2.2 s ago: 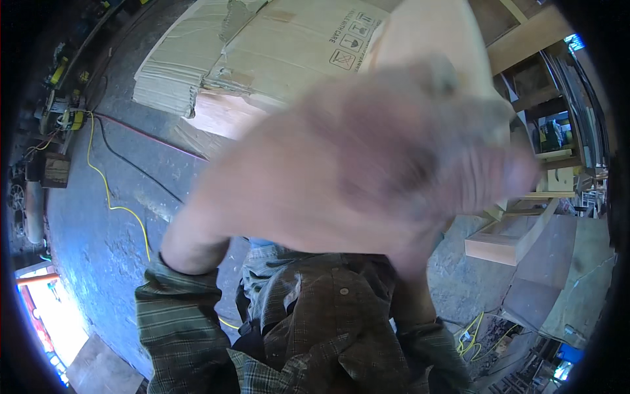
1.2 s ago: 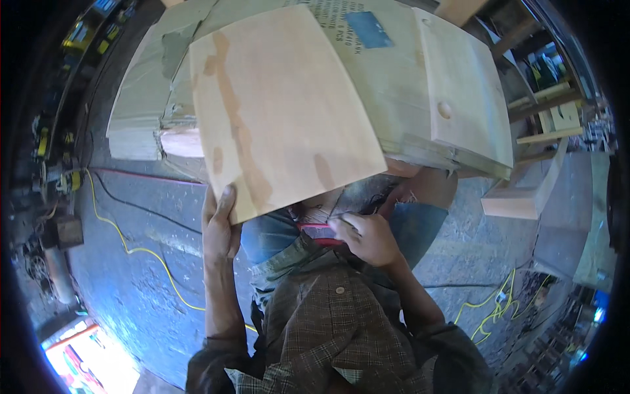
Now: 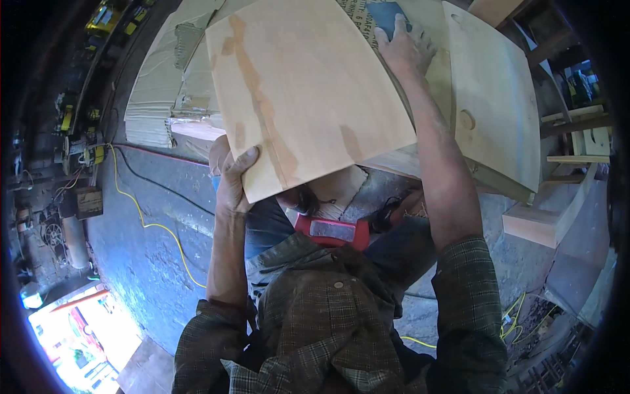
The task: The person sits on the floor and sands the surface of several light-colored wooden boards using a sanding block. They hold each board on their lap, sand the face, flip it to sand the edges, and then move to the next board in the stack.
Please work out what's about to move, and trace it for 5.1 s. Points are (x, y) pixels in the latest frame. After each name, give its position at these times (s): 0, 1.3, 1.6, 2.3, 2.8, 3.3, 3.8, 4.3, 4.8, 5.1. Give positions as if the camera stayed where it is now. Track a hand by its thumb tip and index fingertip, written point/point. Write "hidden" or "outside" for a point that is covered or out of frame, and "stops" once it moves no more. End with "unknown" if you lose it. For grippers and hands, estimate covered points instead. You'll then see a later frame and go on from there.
light wooden board with filler streaks: (303, 84) (343, 77) (372, 80) (359, 82) (355, 78) (350, 73) (356, 83) (346, 91) (346, 81) (344, 77)
blue-gray sandpaper piece: (389, 20) (330, 167) (288, 63) (289, 80) (290, 94) (309, 59) (357, 56) (381, 70) (335, 45) (289, 108)
left hand: (255, 150)/(257, 129) (252, 32)/(251, 17) (272, 31)/(270, 15) (294, 18)/(290, 3) unknown
right hand: (378, 29)/(403, 15) (352, 204)/(350, 158) (305, 94)/(305, 56) (306, 39)/(315, 16) (290, 152)/(311, 89) (322, 102)/(325, 42) (370, 61)/(365, 24) (380, 55)/(375, 24) (353, 61)/(339, 33) (313, 131)/(295, 94)

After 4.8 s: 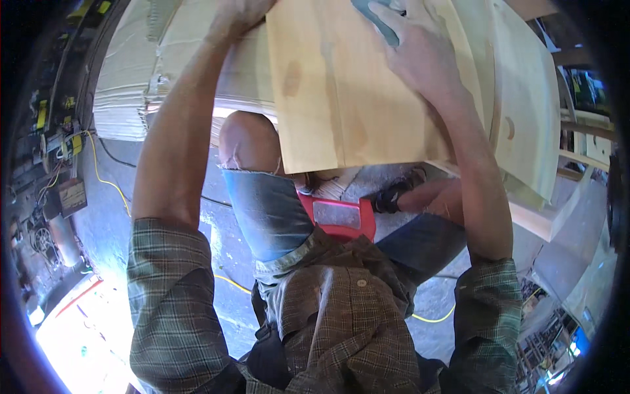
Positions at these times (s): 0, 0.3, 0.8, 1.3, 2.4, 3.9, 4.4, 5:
light wooden board with filler streaks: (366, 54) (364, 48) (377, 43) (382, 31) (379, 31) (372, 34) (371, 59) (353, 62)
blue-gray sandpaper piece: (379, 15) (322, 97) (317, 71) (297, 29) (316, 12) (352, 120) (388, 97) (450, 114)
right hand: (389, 35)/outside (338, 121)/(319, 74) (328, 101)/(305, 55) (305, 63)/(283, 26) (322, 33)/(317, 1) (316, 153)/(324, 91) (364, 111)/(365, 64) (431, 135)/(431, 96)

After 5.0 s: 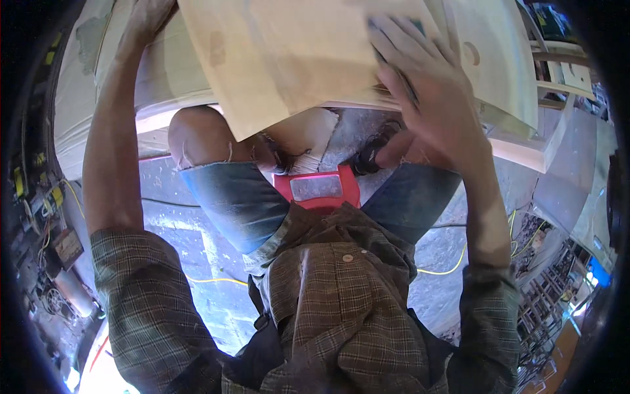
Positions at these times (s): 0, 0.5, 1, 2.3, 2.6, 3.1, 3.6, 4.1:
light wooden board with filler streaks: (290, 30) (288, 19) (280, 11) (283, 7) (287, 15) (290, 24) (281, 27) (280, 30)
blue-gray sandpaper piece: (399, 49) (411, 57) (434, 141) (409, 48) (403, 52) (376, 48) (350, 36) (337, 40)
right hand: (383, 77)/(371, 35) (401, 77)/(389, 40) (438, 171)/(435, 131) (396, 95)/(408, 43) (391, 91)/(387, 34) (342, 66)/(341, 30) (333, 77)/(334, 48) (331, 85)/(321, 44)

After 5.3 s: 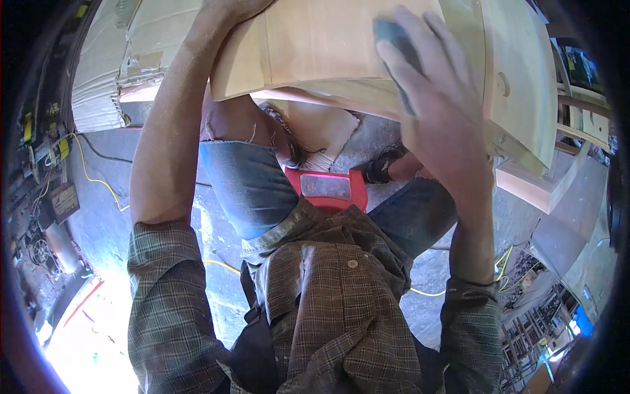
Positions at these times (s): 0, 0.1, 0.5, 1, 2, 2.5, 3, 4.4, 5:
light wooden board with filler streaks: (327, 20) (318, 21) (326, 24) (336, 19) (330, 24) (318, 21) (340, 17) (336, 9) (334, 17)
blue-gray sandpaper piece: (400, 57) (394, 52) (410, 67) (398, 44) (374, 80) (367, 52) (435, 89) (404, 76) (395, 52)
right hand: (418, 87)/(389, 40) (398, 84)/(372, 44) (417, 95)/(381, 48) (408, 84)/(379, 40) (381, 112)/(352, 66) (354, 97)/(348, 60) (426, 138)/(428, 90) (363, 112)/(375, 66) (361, 87)/(373, 42)

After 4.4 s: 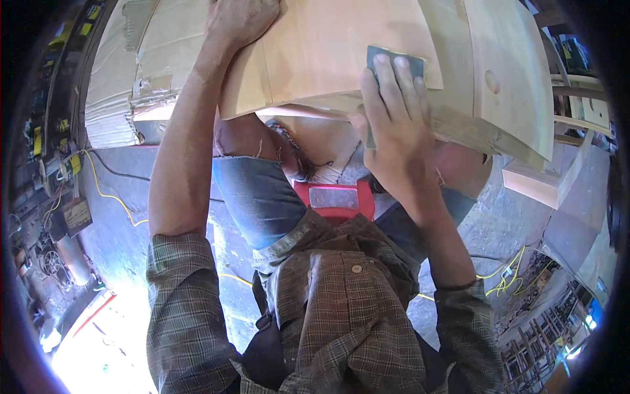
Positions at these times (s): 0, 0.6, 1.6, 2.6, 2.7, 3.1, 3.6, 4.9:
light wooden board with filler streaks: (325, 30) (324, 37) (302, 8) (278, 32) (278, 32) (278, 32) (270, 32) (328, 47)
blue-gray sandpaper piece: (394, 87) (383, 64) (353, 73) (449, 147) (468, 124) (406, 1) outside (516, 67)
left hand: outside outside outside (400, 117)/(393, 99) (398, 199)/(390, 189) (269, 134)/(292, 133) (266, 77)/(298, 91) (297, 114)/(331, 122)
right hand: (359, 124)/(366, 80) (355, 101)/(362, 58) (308, 108)/(330, 61) (462, 161)/(463, 147) (487, 141)/(493, 127) (451, 4)/outside (489, 15)/(482, 11) (532, 113)/(541, 96)

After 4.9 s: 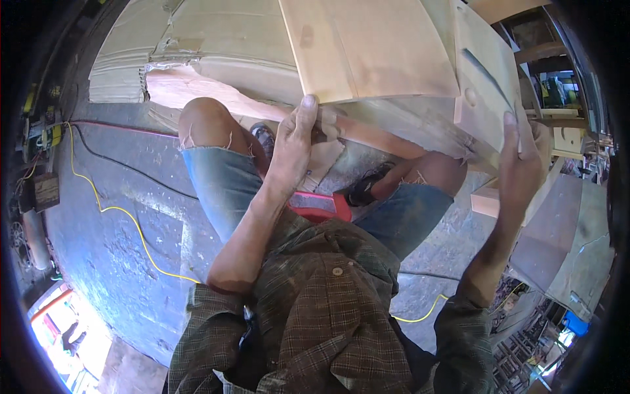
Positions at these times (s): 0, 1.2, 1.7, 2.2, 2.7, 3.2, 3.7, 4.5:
light wooden board with filler streaks: (366, 34) (340, 41) (336, 43) (345, 46) (336, 49) (342, 37) (343, 38) (375, 36)
blue-gray sandpaper piece: (489, 79) (380, 84) (372, 60) (380, 98) (370, 73) (382, 96) (442, 127) (401, 158)
left hand: (311, 94)/(334, 111) (338, 86)/(349, 97) (330, 83)/(347, 92) (336, 90)/(349, 98) (330, 80)/(349, 91) (331, 80)/(351, 91) (325, 80)/(345, 87) (317, 77)/(333, 89)
right hand: (501, 113)/(508, 100) (389, 111)/(368, 73) (381, 88)/(362, 56) (379, 111)/(366, 77) (374, 109)/(366, 78) (377, 120)/(370, 84) (416, 161)/(412, 127) (399, 175)/(397, 154)

